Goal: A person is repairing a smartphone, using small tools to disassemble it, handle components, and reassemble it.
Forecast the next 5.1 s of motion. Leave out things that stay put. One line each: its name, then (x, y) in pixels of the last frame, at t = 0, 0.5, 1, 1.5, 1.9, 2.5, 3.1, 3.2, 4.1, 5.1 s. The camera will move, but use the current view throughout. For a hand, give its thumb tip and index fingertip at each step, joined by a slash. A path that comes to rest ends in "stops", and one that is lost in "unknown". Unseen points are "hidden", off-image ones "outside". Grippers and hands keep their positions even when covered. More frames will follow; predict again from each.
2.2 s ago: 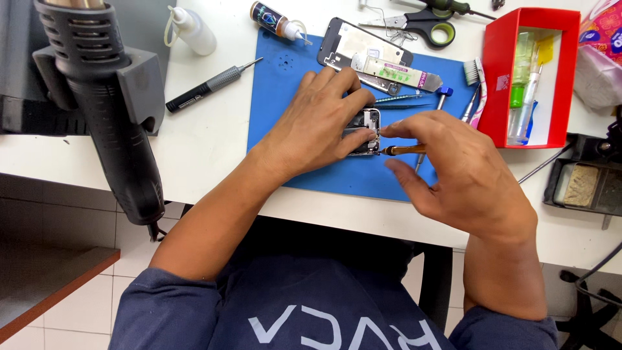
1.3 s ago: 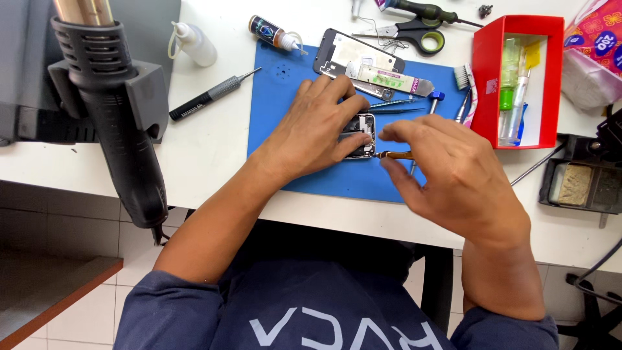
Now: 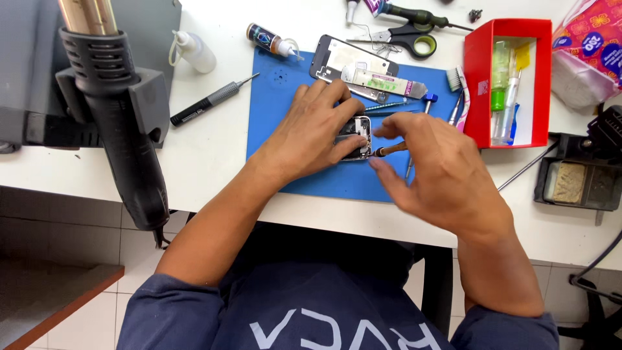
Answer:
left hand: (363, 141)/(356, 115) (362, 140)/(356, 113) (361, 139)/(357, 113) (361, 140)/(356, 112) (362, 140)/(356, 113) (360, 125)/(354, 111) (351, 114)/(350, 107) (352, 122)/(358, 123) (352, 145)/(360, 138) (364, 158)/(359, 147)
right hand: (378, 161)/(389, 130) (367, 155)/(396, 127) (367, 155)/(392, 128) (379, 157)/(387, 133) (379, 164)/(389, 127) (379, 161)/(392, 134) (370, 156)/(397, 127) (376, 154)/(390, 131) (374, 152)/(389, 125) (383, 149)/(400, 113)

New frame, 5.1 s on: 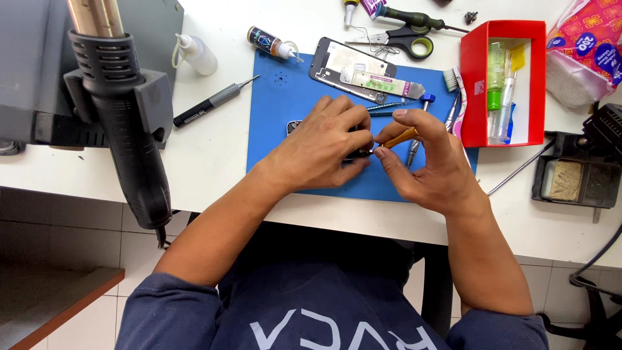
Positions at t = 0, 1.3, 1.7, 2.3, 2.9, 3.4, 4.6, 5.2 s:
opened black smartphone body: (340, 143) (343, 142) (349, 138) (351, 140) (355, 141) (357, 141) (303, 133) (300, 134)
gold precision screwdriver: (398, 139) (411, 121) (395, 136) (392, 139) (393, 137) (389, 133) (358, 137) (375, 142)
left hand: (363, 159)/(359, 149) (374, 158)/(369, 141) (370, 149)/(361, 120) (373, 154)/(364, 96) (366, 156)/(353, 125) (365, 156)/(357, 119) (298, 83)/(295, 94) (290, 83)/(287, 96)
right hand: (382, 150)/(398, 114) (388, 134)/(429, 76) (379, 145)/(394, 98) (378, 146)/(392, 98) (384, 141)/(396, 99) (382, 143)/(398, 96) (365, 135)/(363, 122) (374, 70)/(375, 51)

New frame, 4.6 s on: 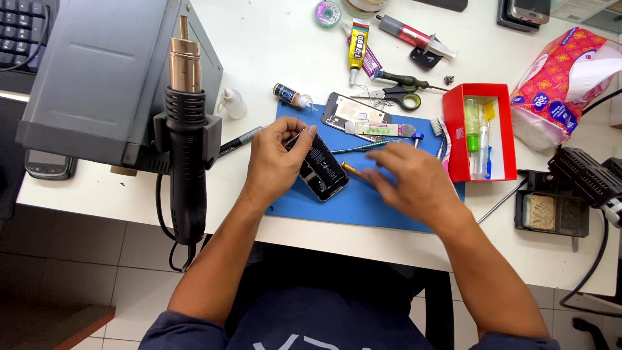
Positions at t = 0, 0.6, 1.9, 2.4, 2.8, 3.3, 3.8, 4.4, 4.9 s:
opened black smartphone body: (317, 167) (314, 168) (343, 156) (336, 157) (329, 158) (313, 166) (317, 165) (316, 164) (323, 160)
gold precision screwdriver: (360, 173) (375, 178) stops
flat metal pry tool with green and purple label: (380, 129) (380, 129) (366, 131) (358, 131) (358, 134) (360, 135) (362, 135) (361, 140) (361, 144)
left hand: (314, 128)/(310, 136) (308, 127)/(305, 137) (334, 115)/(329, 125) (328, 118)/(324, 128) (319, 118)/(317, 129) (301, 124)/(299, 134) (306, 124)/(304, 134) (304, 124)/(302, 133) (312, 121)/(310, 131)
right hand: (368, 170)/(366, 159) (374, 119)/(374, 105) (373, 116)/(371, 106) (368, 120)/(364, 118) (365, 122)/(363, 119) (327, 140)/(324, 141) (367, 119)/(362, 116) (343, 135)/(346, 138) (354, 132)/(361, 109)

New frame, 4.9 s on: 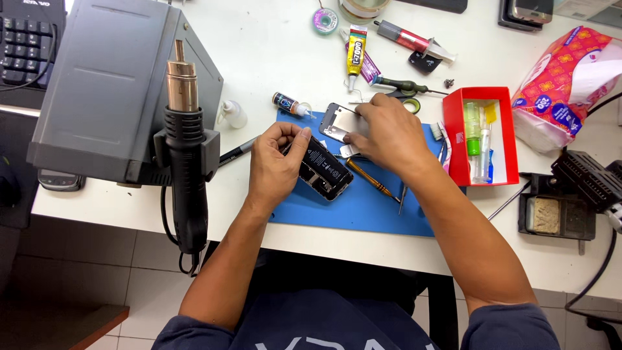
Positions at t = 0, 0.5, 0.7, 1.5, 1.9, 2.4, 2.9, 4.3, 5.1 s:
opened black smartphone body: (321, 168) (324, 162) (326, 165) (323, 160) (331, 162) (333, 157) (330, 156) (338, 135) (328, 131)
black phone back cover with silver lining: (348, 124) (347, 125) (344, 119) (364, 149) (340, 151) (332, 154) (327, 153) (336, 138) (323, 129)
left hand: (308, 130)/(307, 140) (307, 126)/(306, 136) (309, 126)/(310, 137) (303, 118)/(305, 127) (304, 119)/(315, 121) (301, 120)/(317, 121) (300, 120)/(318, 122) (323, 112)/(330, 98) (310, 95)/(342, 76)
right hand: (351, 138)/(359, 115) (339, 140)/(345, 110) (344, 121)/(338, 104) (381, 163)/(377, 150) (366, 152)/(353, 133) (336, 170)/(340, 129) (333, 170)/(337, 131) (342, 137)/(342, 130) (335, 139)/(319, 101)

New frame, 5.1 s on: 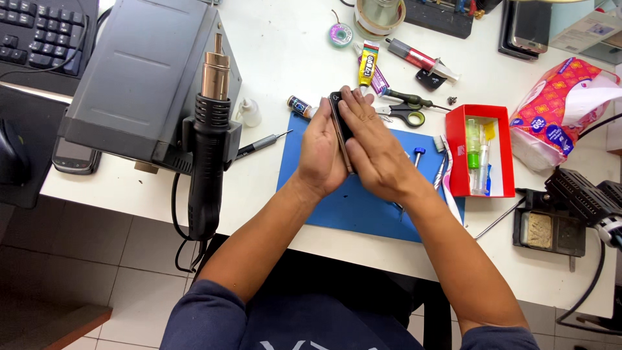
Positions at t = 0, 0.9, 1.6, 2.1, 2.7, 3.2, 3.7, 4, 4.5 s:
opened black smartphone body: (342, 133) (344, 141) (370, 185) (350, 173) (347, 169) (323, 151) (332, 157) (338, 161) (340, 161)
black phone back cover with silver lining: (343, 126) (346, 137) (370, 185) (348, 174) (343, 170) hidden hidden hidden hidden
flat metal pry tool with green and purple label: hidden (403, 154) (403, 154) (403, 154) (390, 149) (385, 148) (396, 129) (390, 131) (374, 142)
left hand: (327, 99)/(358, 83) (313, 103)/(336, 99) (384, 206)/(387, 149) (352, 197)/(365, 151) (347, 192)/(361, 144) (318, 177)/(329, 127) (328, 179)/(340, 133) (335, 183)/(347, 138) (338, 181)/(350, 136)
right hand: (349, 140)/(337, 104) (350, 168)/(348, 137) (382, 177)/(377, 181) (425, 150)/(418, 148) (405, 155)/(401, 152) (403, 161)/(404, 161) (419, 146)/(415, 145) (407, 145)/(405, 144) (398, 145)/(391, 146)

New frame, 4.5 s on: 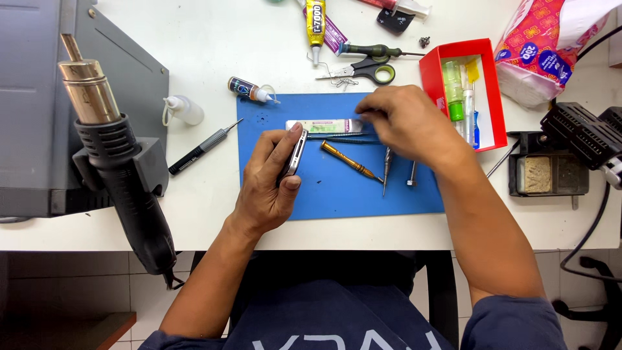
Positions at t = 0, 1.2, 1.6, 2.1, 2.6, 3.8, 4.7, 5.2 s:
opened black smartphone body: (294, 155) (372, 151) (358, 150) (345, 147) (317, 132) (343, 154) (341, 151) (340, 149)
black phone back cover with silver lining: hidden (368, 151) (354, 151) (340, 149) (311, 134) (341, 155) (339, 152) (338, 150)
flat metal pry tool with green and purple label: (325, 126) (312, 127) stops
left hand: (295, 180)/(300, 120) (382, 178)/(386, 114) (364, 181)/(370, 114) (351, 172)/(356, 109) (320, 162)/(320, 94) (356, 183)/(359, 119) (355, 177)/(357, 113) (349, 176)/(354, 112)
right hand: (366, 112)/(358, 114) (385, 116)/(382, 123) (382, 123)/(385, 122) (381, 124)/(375, 128) (326, 175)/(329, 175) (363, 135)/(366, 134) (362, 134)/(361, 135) (362, 132)/(358, 131)

